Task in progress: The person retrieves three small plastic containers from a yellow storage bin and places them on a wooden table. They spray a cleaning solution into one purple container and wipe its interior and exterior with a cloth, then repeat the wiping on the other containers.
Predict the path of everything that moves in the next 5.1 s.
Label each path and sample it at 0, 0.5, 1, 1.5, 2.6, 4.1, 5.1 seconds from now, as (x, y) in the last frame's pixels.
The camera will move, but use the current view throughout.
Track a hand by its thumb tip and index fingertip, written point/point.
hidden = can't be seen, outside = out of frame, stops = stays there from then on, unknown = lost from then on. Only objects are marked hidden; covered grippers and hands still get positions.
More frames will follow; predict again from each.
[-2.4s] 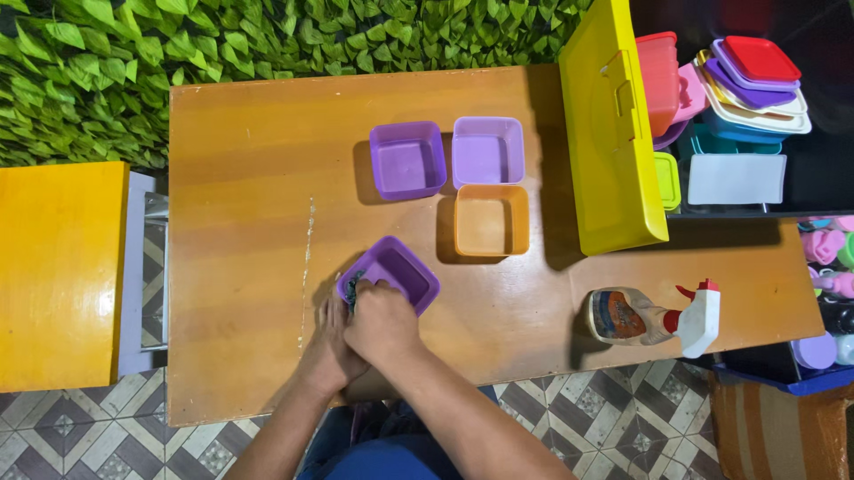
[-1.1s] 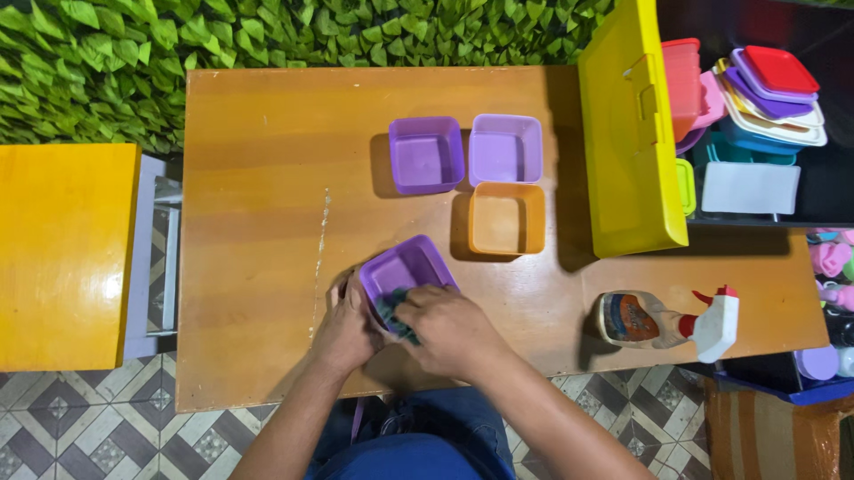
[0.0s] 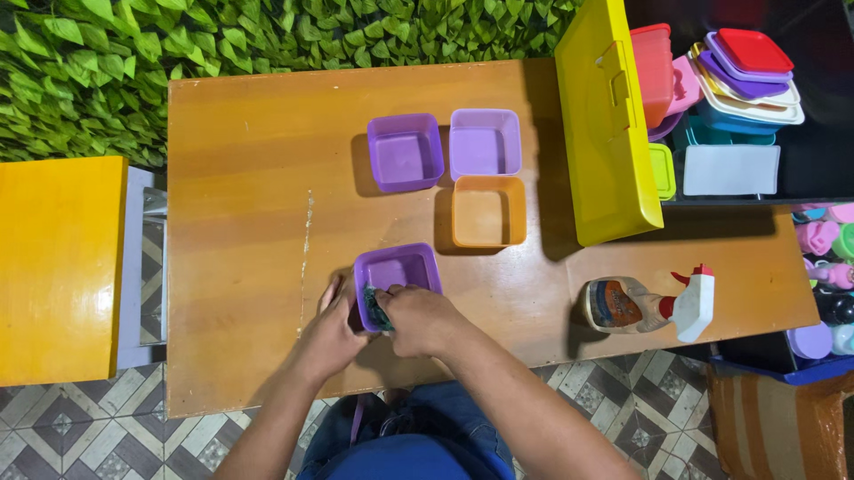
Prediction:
green checkered cloth: (378, 308) (372, 304) (359, 296) (365, 314) (367, 293) (357, 286) (382, 308)
left hand: (380, 333)/(362, 271) (354, 319)/(365, 282) (394, 331)/(360, 273) (387, 321)/(344, 270) (392, 334)/(346, 272) (390, 331)/(352, 272) (396, 336)/(366, 269)
right hand: (399, 337)/(381, 296) (373, 326)/(385, 317) (354, 327)/(368, 306) (360, 337)/(382, 319) (393, 308)/(392, 293) (363, 314)/(367, 314) (413, 337)/(399, 328)

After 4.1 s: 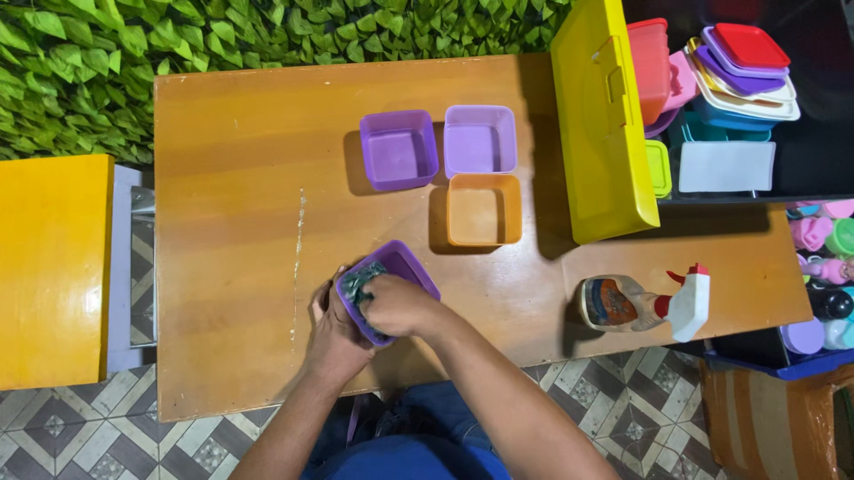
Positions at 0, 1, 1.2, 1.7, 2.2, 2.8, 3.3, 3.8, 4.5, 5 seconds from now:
green checkered cloth: (359, 283) (385, 306) (383, 295) (353, 278) (364, 295) (364, 292) (352, 285) (378, 290) (367, 313) (412, 274)
left hand: (393, 329)/(355, 269) (399, 334)/(368, 266) (388, 326)/(362, 266) (382, 321)/(369, 277) (378, 323)/(358, 273) (370, 338)/(345, 261) (390, 334)/(369, 290) (394, 327)/(355, 273) (386, 331)/(364, 264) (395, 330)/(374, 268)
right hand: (365, 312)/(369, 311) (417, 336)/(402, 326) (401, 331)/(395, 315) (347, 323)/(350, 287) (391, 338)/(383, 326) (354, 340)/(355, 324) (320, 308)/(350, 301) (391, 346)/(394, 331) (344, 354)/(369, 322) (398, 307)/(403, 293)

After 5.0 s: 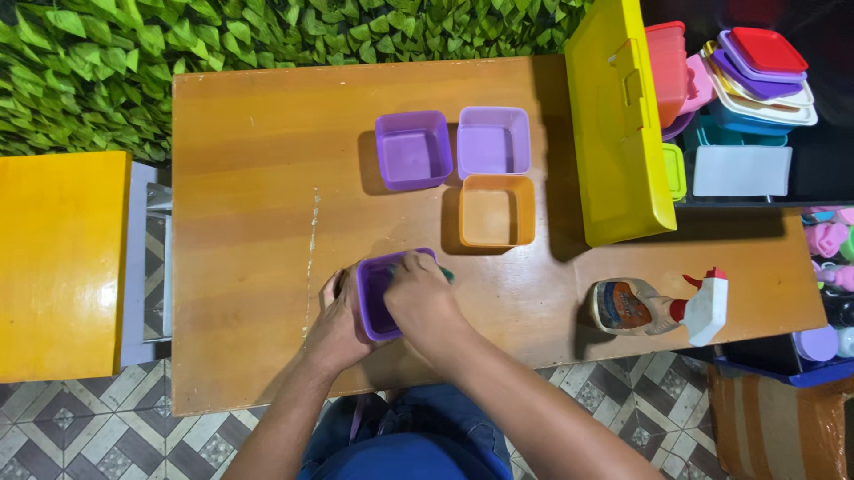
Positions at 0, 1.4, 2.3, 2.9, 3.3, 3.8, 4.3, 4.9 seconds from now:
green checkered cloth: (420, 273) (377, 275) (377, 286) (378, 294) (384, 307) (367, 271) (387, 284) (392, 287)
left hand: (403, 329)/(383, 267) (394, 336)/(358, 261) (392, 332)/(363, 262) (393, 328)/(365, 266) (389, 325)/(358, 263) (392, 325)/(363, 266) (386, 325)/(362, 264) (377, 314)/(364, 263)
right hand: (407, 306)/(411, 292) (369, 281)/(374, 270) (387, 322)/(392, 310) (374, 313)/(383, 303) (399, 327)/(410, 321) (359, 278)/(373, 276) (371, 299)/(380, 300) (357, 341)/(369, 307)

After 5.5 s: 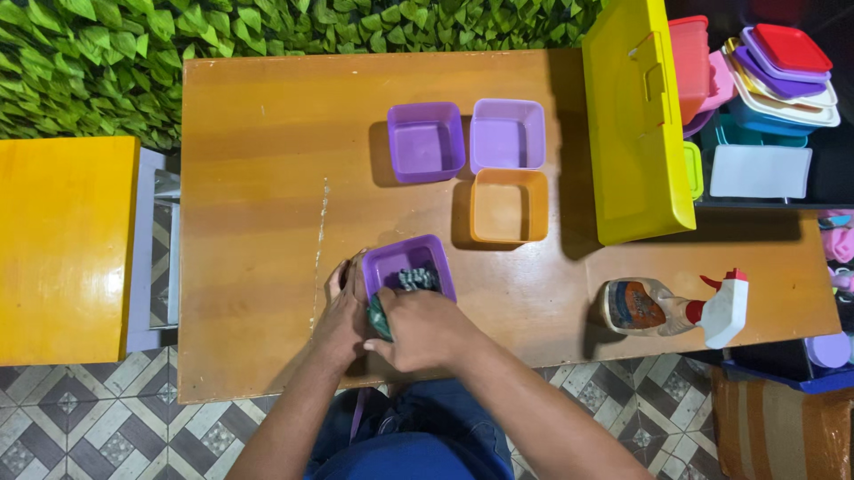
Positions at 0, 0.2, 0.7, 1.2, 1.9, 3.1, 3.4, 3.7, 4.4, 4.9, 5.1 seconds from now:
purple square plastic container: (408, 280) (404, 284) (402, 272) (391, 274) (397, 279) stops
green checkered cloth: (398, 295) (403, 305) (381, 296) (366, 298) (377, 308) (369, 302) (371, 305) (374, 302) (386, 296) (395, 300) (395, 282)
left hand: (391, 322)/(373, 253) (395, 319)/(372, 256) (389, 318)/(375, 263) (392, 325)/(384, 285) (390, 318)/(377, 270) (387, 312)/(372, 272) (391, 318)/(377, 274) (387, 315)/(370, 271) (386, 318)/(382, 287) (396, 319)/(362, 263) (402, 325)/(357, 260)
right hand: (379, 346)/(392, 307) (399, 333)/(392, 309) (385, 316)/(387, 281) (368, 320)/(373, 317) (400, 337)/(395, 336) (355, 315)/(374, 292) (362, 316)/(370, 284) (366, 301)/(382, 301) (374, 349)/(384, 306) (408, 325)/(406, 304) (410, 300)/(408, 282)

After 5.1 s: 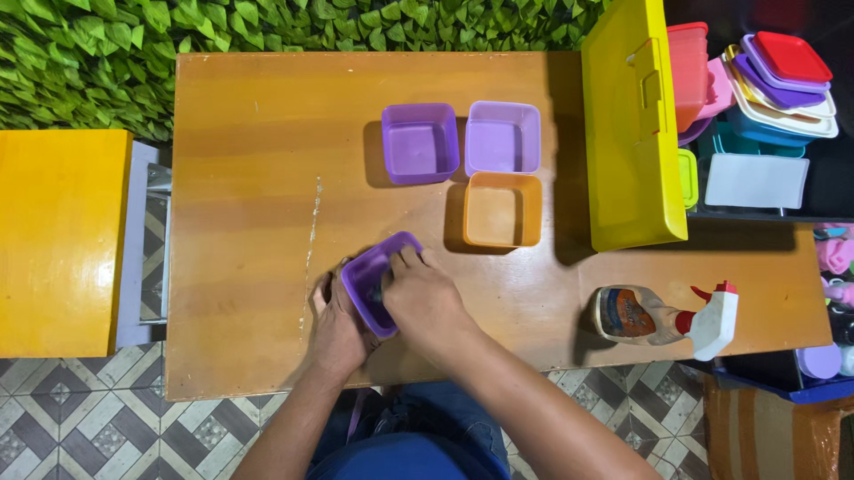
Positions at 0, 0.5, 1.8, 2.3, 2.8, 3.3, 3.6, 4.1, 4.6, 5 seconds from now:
green checkered cloth: (388, 283) (395, 267) hidden (395, 263) (363, 281) (409, 300) (478, 285) (475, 304) (443, 282) (457, 286)
left hand: (394, 325)/(351, 259) (386, 320)/(343, 259) (392, 333)/(344, 267) (389, 322)/(352, 262) (393, 325)/(354, 263) (401, 328)/(357, 261) (379, 310)/(341, 263) (329, 286)/(399, 307) (338, 283)/(393, 327) (349, 332)/(314, 271)
right hand: (403, 301)/(402, 283) (394, 307)/(402, 283) (377, 274)/(379, 266) (385, 293)/(394, 276) (375, 311)/(376, 294) (412, 299)/(406, 279) (503, 279)/(498, 259) (476, 292)/(490, 262) (428, 283)/(447, 249) (442, 301)/(466, 263)

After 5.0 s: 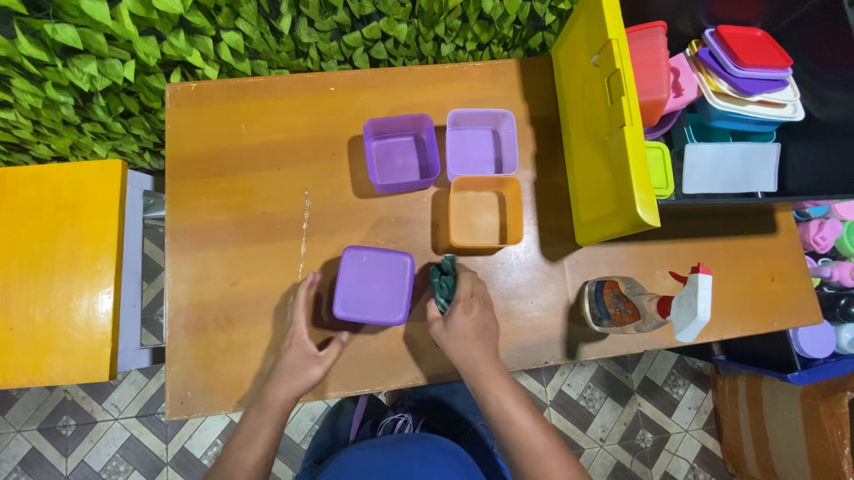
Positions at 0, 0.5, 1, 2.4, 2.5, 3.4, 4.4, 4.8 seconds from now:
green checkered cloth: (443, 283) (451, 295) (472, 300) (472, 300) (472, 300) (472, 300) (472, 300) (457, 296)
spray bottle with white and red trigger: (642, 305) (642, 305) (642, 305) (473, 362) (448, 359) (575, 336) (595, 310) (595, 310)
left hand: (344, 334)/(307, 276) (386, 323)/(340, 278) (366, 354)/(338, 323) (348, 330)/(313, 304) (351, 328)/(319, 302) (369, 330)/(326, 297) (386, 337)/(335, 270) (394, 334)/(341, 261)
right hand: (433, 299)/(453, 260) (443, 318)/(476, 272) (633, 341)/(693, 333) (456, 365)/(457, 336) (432, 366)/(435, 342) (574, 336)/(573, 293) (537, 383)/(555, 358) (436, 334)/(451, 283)

